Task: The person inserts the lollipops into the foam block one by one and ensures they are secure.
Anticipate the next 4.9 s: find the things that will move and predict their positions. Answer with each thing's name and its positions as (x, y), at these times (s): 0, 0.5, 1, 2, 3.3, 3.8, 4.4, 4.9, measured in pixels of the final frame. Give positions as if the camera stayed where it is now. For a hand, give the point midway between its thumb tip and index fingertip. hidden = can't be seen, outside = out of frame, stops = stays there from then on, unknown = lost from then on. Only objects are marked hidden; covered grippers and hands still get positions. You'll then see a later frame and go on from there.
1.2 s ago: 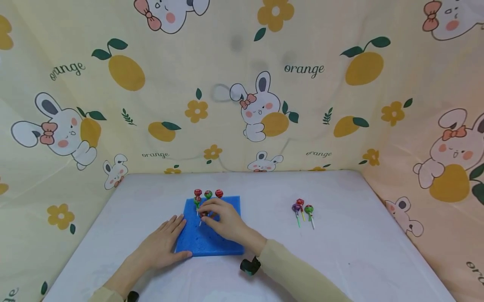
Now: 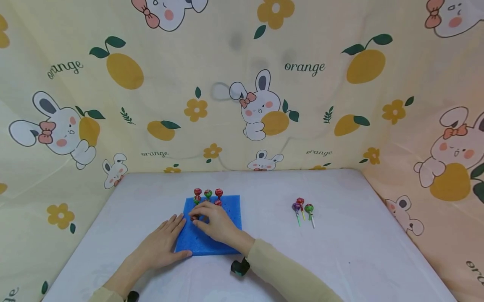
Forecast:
right hand: (195, 218) (197, 217) (215, 213) (270, 202) (313, 206) (311, 207) stops

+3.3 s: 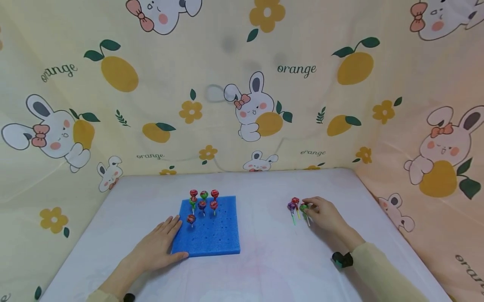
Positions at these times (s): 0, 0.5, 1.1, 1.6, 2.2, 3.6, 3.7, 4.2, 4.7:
green lollipop: (304, 209) (304, 209) (305, 207) (303, 207) (290, 205) (241, 208) (238, 209) (225, 212) (214, 211)
right hand: (307, 205) (306, 206) (306, 206) (303, 206) (291, 203) (244, 208) (241, 209) (228, 213) (215, 213)

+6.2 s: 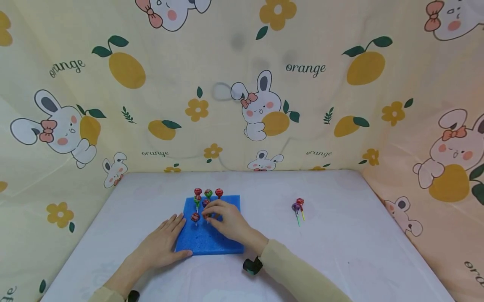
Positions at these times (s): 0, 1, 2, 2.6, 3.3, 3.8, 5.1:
right hand: (209, 216) (215, 217) (259, 206) (288, 202) (308, 199) (305, 199) (310, 200)

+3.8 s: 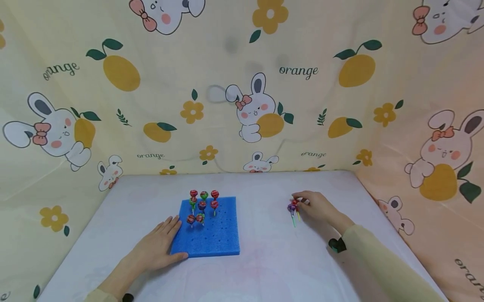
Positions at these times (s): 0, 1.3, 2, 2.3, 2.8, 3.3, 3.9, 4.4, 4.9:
red lollipop with yellow stick: (295, 203) (302, 201) (297, 201) (286, 201) (267, 203) (248, 205) (228, 208) (218, 210) (215, 212)
right hand: (300, 199) (305, 201) (300, 201) (289, 202) (270, 204) (251, 205) (231, 208) (220, 212) (217, 214)

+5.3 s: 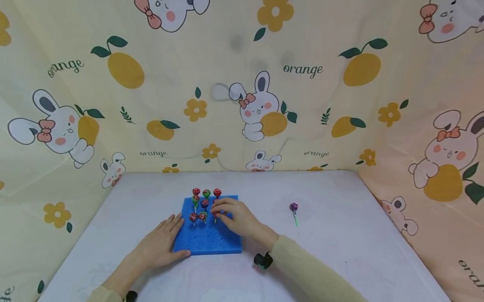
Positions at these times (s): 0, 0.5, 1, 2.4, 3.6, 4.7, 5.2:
right hand: (218, 214) (217, 218) (217, 218) (261, 197) (301, 197) (296, 205) (297, 204)

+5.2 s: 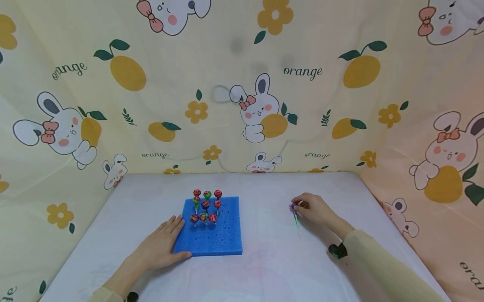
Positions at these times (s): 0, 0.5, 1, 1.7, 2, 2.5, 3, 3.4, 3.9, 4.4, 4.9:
purple lollipop with green stick: (293, 208) (295, 207) (293, 207) (272, 214) (264, 215) (249, 216) (231, 219) (218, 220) (205, 223) (199, 227) (199, 227)
right hand: (298, 205) (299, 206) (296, 203) (275, 214) (267, 216) (251, 217) (233, 220) (220, 222) (207, 225) (201, 229) (200, 230)

